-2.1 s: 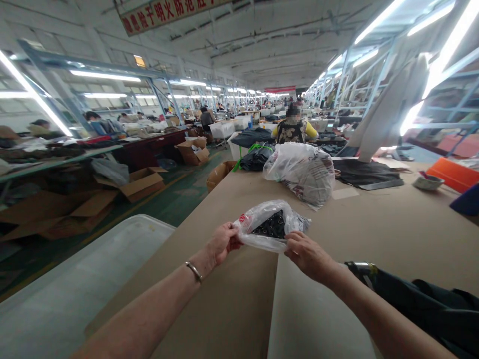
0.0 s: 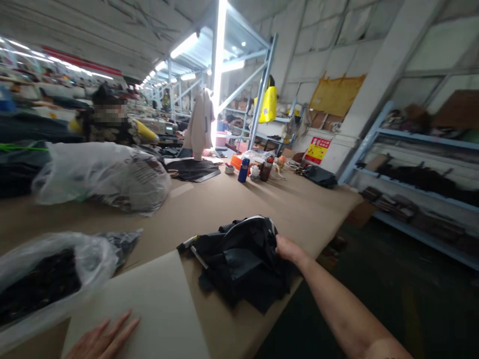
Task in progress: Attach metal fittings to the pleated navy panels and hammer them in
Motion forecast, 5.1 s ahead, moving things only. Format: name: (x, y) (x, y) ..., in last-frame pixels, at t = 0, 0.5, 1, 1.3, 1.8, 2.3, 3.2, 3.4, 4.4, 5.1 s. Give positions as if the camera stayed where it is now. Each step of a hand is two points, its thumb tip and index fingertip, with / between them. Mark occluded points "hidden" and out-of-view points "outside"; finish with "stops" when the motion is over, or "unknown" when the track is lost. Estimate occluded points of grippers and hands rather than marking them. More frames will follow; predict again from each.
navy zippered fabric panel: (251, 249) (299, 213) outside outside hidden outside outside outside outside hidden
navy zippered fabric panel: hidden (242, 249) (242, 249) (242, 249) (242, 249) (242, 249) (229, 261) (175, 328) outside outside
right hand: (276, 250)/(274, 244) (304, 192)/(296, 197) (155, 325)/(129, 318) (152, 337)/(135, 313) outside/(155, 355) (147, 324)/(155, 308) (231, 231)/(232, 230) (195, 292)/(187, 289) (167, 301)/(169, 303) (179, 304)/(190, 309)

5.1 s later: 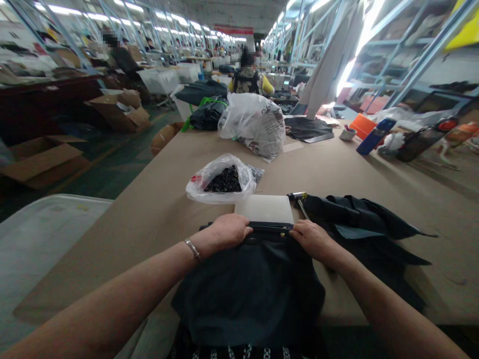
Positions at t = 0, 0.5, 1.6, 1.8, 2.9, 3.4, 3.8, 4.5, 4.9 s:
navy zippered fabric panel: (251, 284) (255, 275) (214, 243) stops
navy zippered fabric panel: (370, 254) (370, 254) (370, 254) (367, 258) (306, 262) (307, 263) (300, 257) (296, 265) hidden
left hand: (251, 231)/(243, 234) (267, 251)/(275, 241) (262, 236)/(270, 226) (261, 236)/(269, 227) (285, 229)/(288, 225) (284, 221)/(290, 222) (282, 217)/(295, 223) (276, 195)/(289, 200) (301, 206)/(314, 168)
right hand: (289, 231)/(295, 240) (296, 231)/(297, 231) (376, 241)/(363, 220) (366, 235)/(362, 232) (330, 232)/(321, 228) (324, 232)/(315, 235) (315, 246)/(310, 243) (331, 221)/(317, 222) (382, 198)/(357, 189)

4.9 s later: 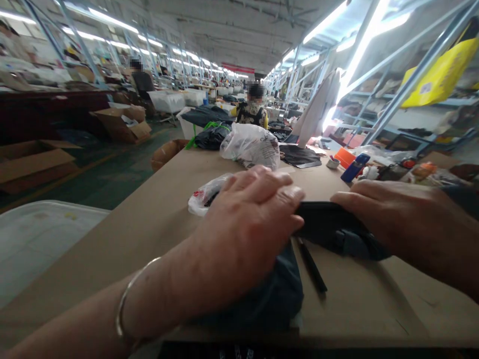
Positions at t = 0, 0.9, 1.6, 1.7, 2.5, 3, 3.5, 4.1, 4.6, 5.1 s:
navy zippered fabric panel: (322, 224) (243, 287) (246, 265) (240, 264) stops
navy zippered fabric panel: (353, 228) (353, 228) (353, 228) (353, 228) (376, 241) (331, 241) (295, 288) (269, 238) (277, 248) (282, 324)
left hand: (294, 215)/(302, 193) (239, 237)/(235, 241) (250, 253)/(264, 247) (249, 253)/(263, 247) (247, 253)/(262, 247) (299, 253)/(300, 254) (280, 256)/(281, 244) (259, 246)/(258, 248) (279, 235)/(281, 229) (249, 304)/(244, 316)
right hand: (347, 215)/(332, 209) (276, 238)/(279, 245) (288, 231)/(287, 227) (335, 218)/(338, 210) (383, 234)/(388, 244) (325, 264)/(320, 268) (291, 263)/(279, 258) (271, 249)/(262, 245) (286, 242)/(293, 246) (321, 322)/(305, 291)

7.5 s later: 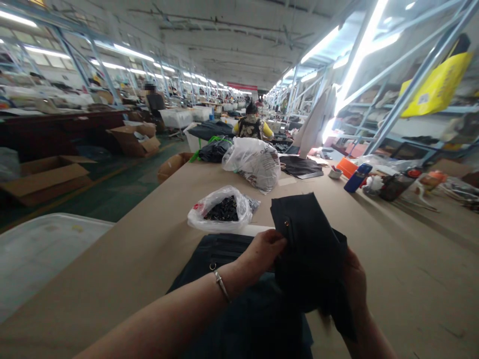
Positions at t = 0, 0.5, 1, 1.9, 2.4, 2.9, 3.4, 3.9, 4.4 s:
navy zippered fabric panel: (311, 254) (334, 244) (337, 207) (241, 324) stops
left hand: (288, 245)/(287, 246) (304, 241)/(301, 236) (283, 202)/(290, 203) (239, 264)/(226, 265) (237, 260)/(220, 259) (226, 224)/(220, 227) (236, 216)/(233, 210) (226, 196)/(227, 197) (233, 199)/(232, 200)

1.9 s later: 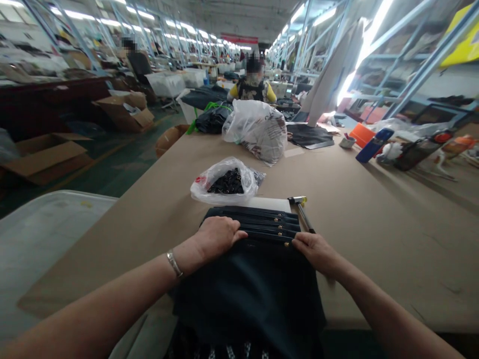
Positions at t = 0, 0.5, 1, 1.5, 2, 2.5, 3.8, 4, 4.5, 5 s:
handful of small dark metal fittings: hidden hidden hidden hidden (223, 172) (231, 176) (271, 203) (274, 199) (273, 204) (271, 204)
left hand: (246, 234)/(233, 235) (244, 231)/(226, 229) (230, 196)/(224, 200) (240, 188)/(237, 183) (228, 168)/(229, 169) (236, 170)/(235, 171) (278, 207)/(274, 207) (277, 202)/(275, 203) (274, 210)/(273, 212) (271, 209)/(269, 212)
right hand: (293, 242)/(300, 252) (287, 237)/(291, 239) (261, 260)/(251, 240) (263, 258)/(252, 241) (263, 256)/(252, 241) (270, 250)/(261, 237) (280, 202)/(281, 205) (281, 201)/(280, 204) (283, 214)/(280, 215) (283, 214)/(280, 214)

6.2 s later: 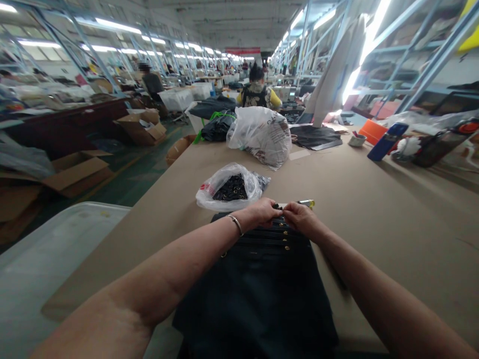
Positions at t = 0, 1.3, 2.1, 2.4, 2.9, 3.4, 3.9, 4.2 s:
handful of small dark metal fittings: (278, 208) (270, 216) (272, 215) (272, 215) (275, 219) stops
left hand: (282, 214)/(278, 214) (269, 219)/(267, 220) (277, 224)/(272, 224) (280, 221)/(277, 223) (281, 226)/(277, 226) (280, 227)/(276, 232) (280, 227)/(276, 229) (274, 226)/(271, 230)
right hand: (282, 212)/(285, 217) (286, 225)/(284, 225) (278, 217)/(281, 221) (283, 217)/(284, 222) (285, 225)/(282, 227) (289, 231)/(286, 232) stops

